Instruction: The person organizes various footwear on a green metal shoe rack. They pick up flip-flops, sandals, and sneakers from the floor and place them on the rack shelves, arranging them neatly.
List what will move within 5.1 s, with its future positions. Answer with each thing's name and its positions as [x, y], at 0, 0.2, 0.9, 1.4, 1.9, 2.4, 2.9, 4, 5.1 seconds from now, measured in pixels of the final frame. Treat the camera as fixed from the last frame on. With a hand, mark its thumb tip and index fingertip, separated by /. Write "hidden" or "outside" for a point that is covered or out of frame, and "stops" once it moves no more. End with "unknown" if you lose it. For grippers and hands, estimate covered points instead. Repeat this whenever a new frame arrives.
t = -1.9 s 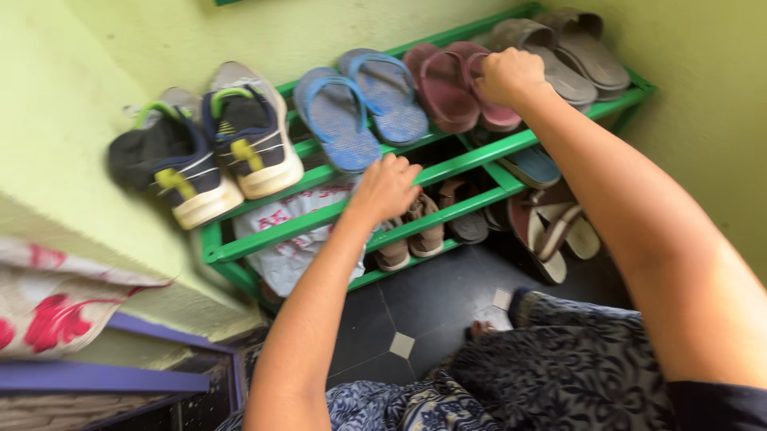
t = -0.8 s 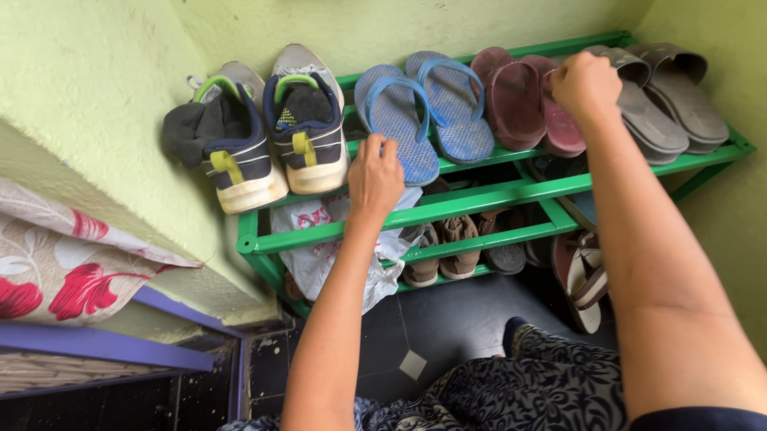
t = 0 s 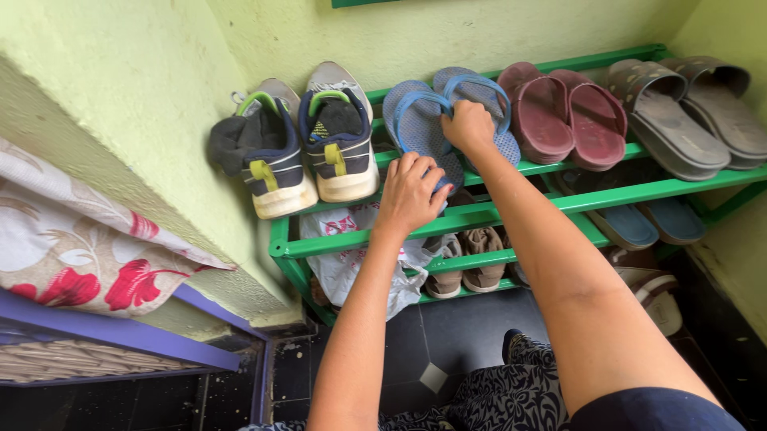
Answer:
blue flip-flop (right foot): [479, 116] [473, 114] [467, 126] stops
maroon sandal (right foot): [591, 120] [591, 120] [591, 120] [596, 118] [574, 115] [585, 106] [572, 100] stops
left hand: [449, 187]/[439, 176] [440, 172]/[431, 173] [438, 176]/[432, 167] [441, 180]/[432, 175] [441, 182]/[435, 178] [442, 182]/[437, 176] [445, 182]/[438, 175] [413, 170]/[414, 162] [411, 174]/[410, 169]
right hand: [441, 117]/[456, 117] [440, 110]/[449, 112] [521, 82]/[529, 84] [556, 111]/[583, 106] [559, 93]/[563, 108] [578, 82]/[575, 81] [577, 78]/[577, 76] [431, 121]/[455, 128] [447, 116]/[450, 109]

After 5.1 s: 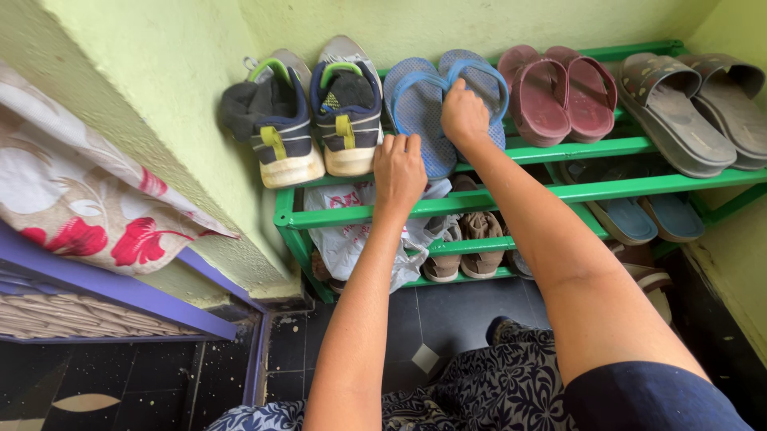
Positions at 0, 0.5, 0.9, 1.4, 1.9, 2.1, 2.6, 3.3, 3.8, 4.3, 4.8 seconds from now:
blue flip-flop (left foot): [421, 116] [424, 64] [405, 51] [406, 49] [407, 43] [406, 41] [409, 35] [406, 38] [406, 38] [406, 38] [407, 50]
blue flip-flop (right foot): [475, 105] [488, 47] [469, 34] [475, 30] [470, 24] [469, 21] [469, 21] [462, 17] [466, 22] [467, 16] [466, 34]
left hand: [417, 153]/[416, 148] [435, 155]/[426, 129] [410, 149]/[403, 130] [414, 150]/[404, 129] [416, 136]/[405, 116] [414, 130]/[406, 111] [414, 130]/[405, 110] [419, 126]/[415, 109] [421, 137]/[423, 104] [429, 135]/[425, 106] [418, 120]/[419, 110]
right hand: [456, 100]/[459, 94] [463, 59]/[478, 55] [438, 55]/[452, 50] [438, 59]/[450, 55] [437, 47]/[452, 45] [439, 46]/[455, 44] [436, 34]/[450, 44] [452, 54]/[466, 39] [467, 50]/[485, 37] [466, 70]/[490, 51] [498, 82]/[521, 59]

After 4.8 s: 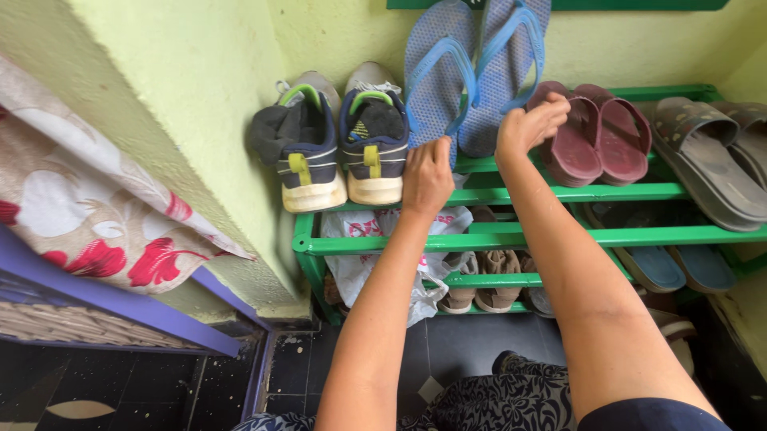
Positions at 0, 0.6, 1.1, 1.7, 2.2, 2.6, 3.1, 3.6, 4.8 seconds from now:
maroon sandal (left foot): [568, 134] [556, 133] [554, 138] [571, 68] [564, 73] [567, 78] stops
maroon sandal (right foot): [616, 133] [608, 124] [607, 133] [638, 53] [622, 63] [625, 72] [613, 83] stops
left hand: [444, 152]/[446, 142] [433, 163]/[439, 152] [433, 165]/[438, 158] [435, 166]/[438, 161] stops
right hand: [525, 115]/[550, 94] [580, 130]/[601, 130] [578, 133]/[592, 125] [596, 88]/[608, 91] [583, 92]/[603, 92] [579, 86]/[611, 85] [478, 102]/[489, 105] [476, 143]/[487, 142] [471, 154]/[481, 151]

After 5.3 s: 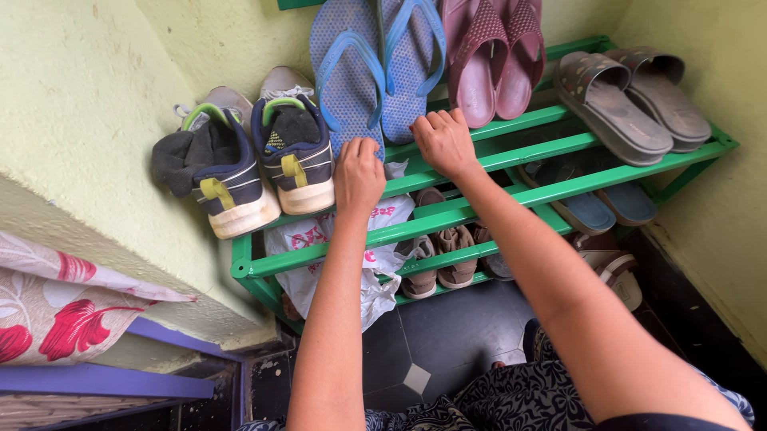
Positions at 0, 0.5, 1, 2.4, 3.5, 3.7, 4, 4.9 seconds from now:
blue flip-flop (left foot): [349, 77] [351, 73] [354, 74] [345, 69] [347, 68] [341, 67] [338, 66] [331, 54]
blue flip-flop (right foot): [410, 57] [410, 57] [410, 57] [410, 57] [410, 57] [410, 57] [410, 57] [402, 43]
left hand: [374, 157]/[375, 150] [374, 156]/[376, 149] [373, 155]/[375, 150] [374, 149]/[366, 136] [352, 144]/[354, 130] [344, 145]/[348, 131] [341, 143]/[344, 130] [340, 144]/[340, 127]
right hand: [412, 128]/[422, 132] [413, 131]/[423, 135] [414, 131]/[424, 134] [413, 124]/[425, 129] [372, 114]/[389, 124] [360, 110]/[381, 120] [358, 120]/[383, 132] [366, 87]/[378, 96]

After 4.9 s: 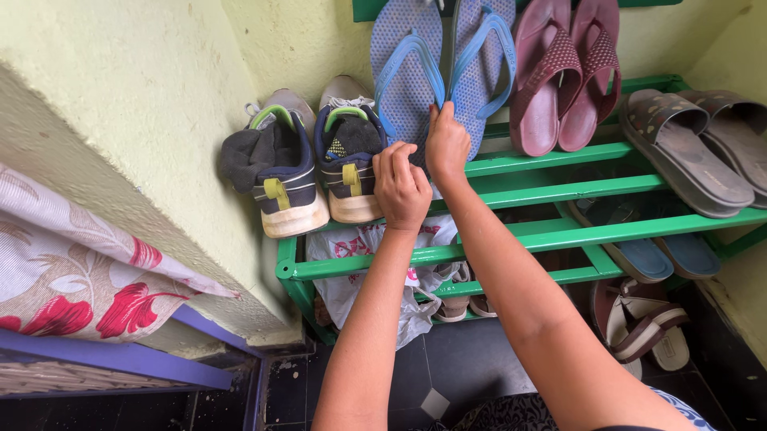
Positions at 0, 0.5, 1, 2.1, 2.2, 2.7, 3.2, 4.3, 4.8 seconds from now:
maroon sandal (left foot): [541, 74] [541, 74] [541, 74] [541, 74] [541, 74] [541, 74] [541, 74] [551, 80] [584, 144]
maroon sandal (right foot): [590, 73] [590, 73] [590, 73] [590, 73] [590, 73] [590, 73] [590, 73] [610, 72] [642, 119]
left hand: [408, 163]/[411, 146] [411, 164]/[413, 148] [414, 165]/[417, 151] [426, 177]/[428, 172] [427, 178]/[428, 173] [457, 194]/[459, 192] [461, 191]/[464, 186] [436, 187]/[440, 182] [432, 187]/[436, 181]
right hand: [432, 107]/[443, 117] [435, 103]/[445, 112] [432, 99]/[443, 109] [493, 149]/[496, 143] [495, 168]/[494, 157] [509, 172]/[510, 160] [505, 179]/[504, 166] [586, 94]/[599, 101] [620, 130]/[631, 126]

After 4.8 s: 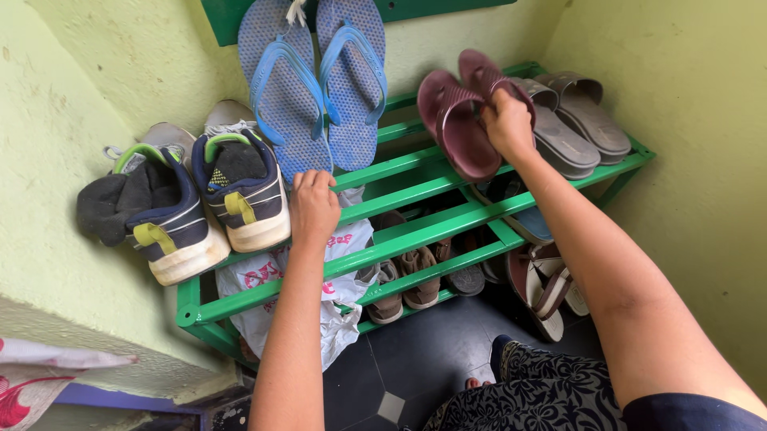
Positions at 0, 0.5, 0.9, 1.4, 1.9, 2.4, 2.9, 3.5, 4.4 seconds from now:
blue flip-flop (left foot): [286, 89] [286, 89] [286, 89] [296, 87] [327, 117] [343, 168] [329, 175] stops
blue flip-flop (right foot): [352, 79] [352, 79] [352, 79] [361, 75] [373, 72] [389, 144] stops
maroon sandal (right foot): [496, 96] [486, 119] stops
left hand: [328, 191]/[331, 185] [329, 190]/[330, 184] [331, 191]/[333, 185] [332, 189]/[334, 185] [313, 182]/[311, 166] [325, 177]/[310, 160] [327, 172]/[311, 153] [318, 178]/[310, 157] [318, 180]/[314, 161]
right hand: [484, 109]/[492, 103] [470, 100]/[482, 88] [328, 122]/[346, 100] [322, 89]/[337, 88] [352, 92]/[364, 87] [354, 138]/[370, 130] [352, 125]/[367, 117] [371, 143]/[370, 137] [371, 148]/[372, 141]

